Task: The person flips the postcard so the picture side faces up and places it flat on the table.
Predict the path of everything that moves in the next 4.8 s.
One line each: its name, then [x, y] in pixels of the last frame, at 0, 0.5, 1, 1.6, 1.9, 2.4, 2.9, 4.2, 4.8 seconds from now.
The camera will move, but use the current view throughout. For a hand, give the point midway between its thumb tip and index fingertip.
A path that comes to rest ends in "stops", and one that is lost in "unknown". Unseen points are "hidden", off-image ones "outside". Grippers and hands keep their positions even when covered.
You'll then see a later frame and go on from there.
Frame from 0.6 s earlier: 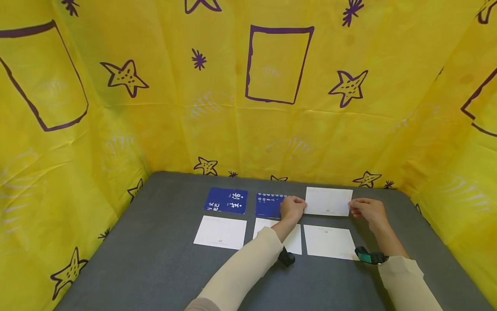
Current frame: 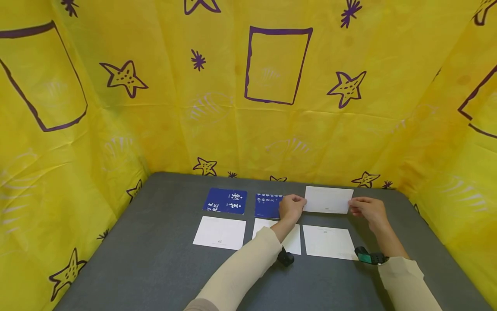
cream postcard with red characters and white back: [328, 200] [328, 200] [329, 200] [329, 202] [329, 201] [331, 202] [329, 203] [326, 207] [326, 210]
left hand: [304, 203] [304, 202] [305, 203] [305, 200] [305, 200] [307, 198] [306, 202] [305, 211] [304, 213]
right hand: [349, 202] [349, 202] [349, 200] [353, 198] [353, 199] [352, 200] [349, 203] [348, 210] [347, 213]

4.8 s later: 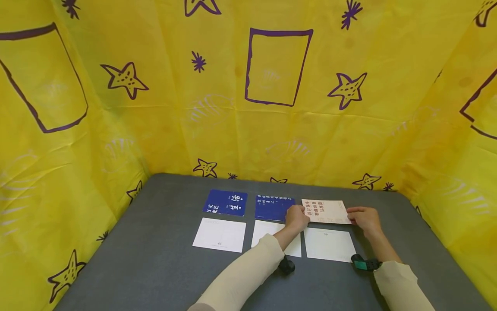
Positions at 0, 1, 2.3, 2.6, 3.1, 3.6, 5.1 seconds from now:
left hand: [305, 215] [301, 214] [273, 211] [263, 209] [246, 212] [223, 218] [195, 229]
right hand: [348, 215] [346, 215] [295, 218] [286, 218] [267, 221] [248, 229] [237, 237]

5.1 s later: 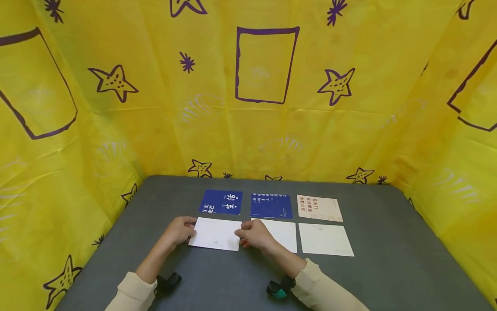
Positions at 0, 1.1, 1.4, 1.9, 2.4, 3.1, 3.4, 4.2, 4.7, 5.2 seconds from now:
pink postcard with red and gold characters and white back: [215, 234] [213, 231] [212, 231] [212, 231] [212, 229] [213, 223] [214, 222] [214, 221] stops
left hand: [191, 230] [188, 233] [187, 232] [186, 230] [185, 227] [185, 221] stops
right hand: [232, 236] [232, 234] [232, 235] [232, 234] [233, 231] [234, 226] [235, 225] [235, 223] [236, 221] [237, 217]

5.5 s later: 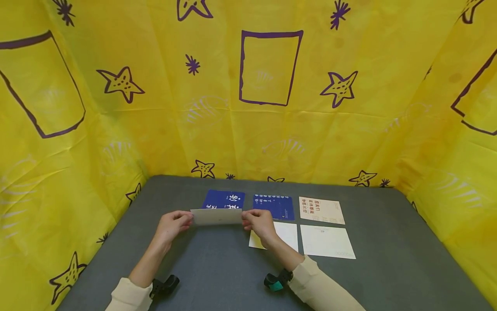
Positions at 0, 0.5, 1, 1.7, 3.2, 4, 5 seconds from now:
pink postcard with red and gold characters and white back: [217, 217] [217, 217] [217, 217] [217, 219] [217, 227] [215, 230] [214, 235]
left hand: [188, 218] [187, 216] [187, 216] [188, 219] [191, 227] [189, 231] [189, 232]
right hand: [239, 216] [239, 215] [237, 218] [237, 223] [236, 234] [234, 237] [234, 242]

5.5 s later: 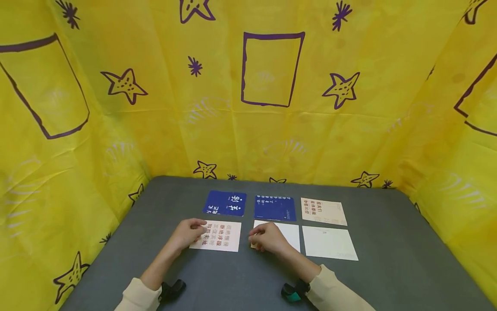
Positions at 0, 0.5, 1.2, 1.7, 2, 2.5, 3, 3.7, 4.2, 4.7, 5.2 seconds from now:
left hand: [202, 229] [223, 227] [248, 232] [252, 232] [253, 232] [249, 238] stops
right hand: [246, 241] [267, 233] [288, 235] [294, 237] stops

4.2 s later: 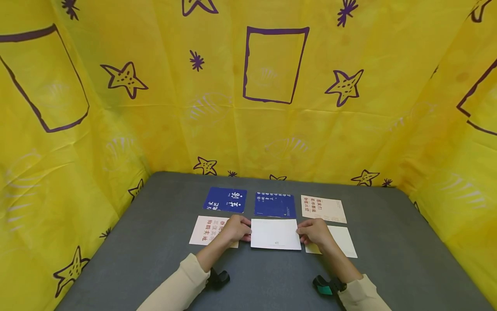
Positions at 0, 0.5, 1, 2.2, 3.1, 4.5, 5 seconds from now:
white postcard with green characters: [275, 234] [275, 233] [275, 232] [275, 228] [276, 224] stops
left hand: [249, 232] [248, 232] [249, 232] [249, 228] [249, 225] stops
right hand: [295, 233] [295, 232] [296, 232] [297, 228] [299, 225] stops

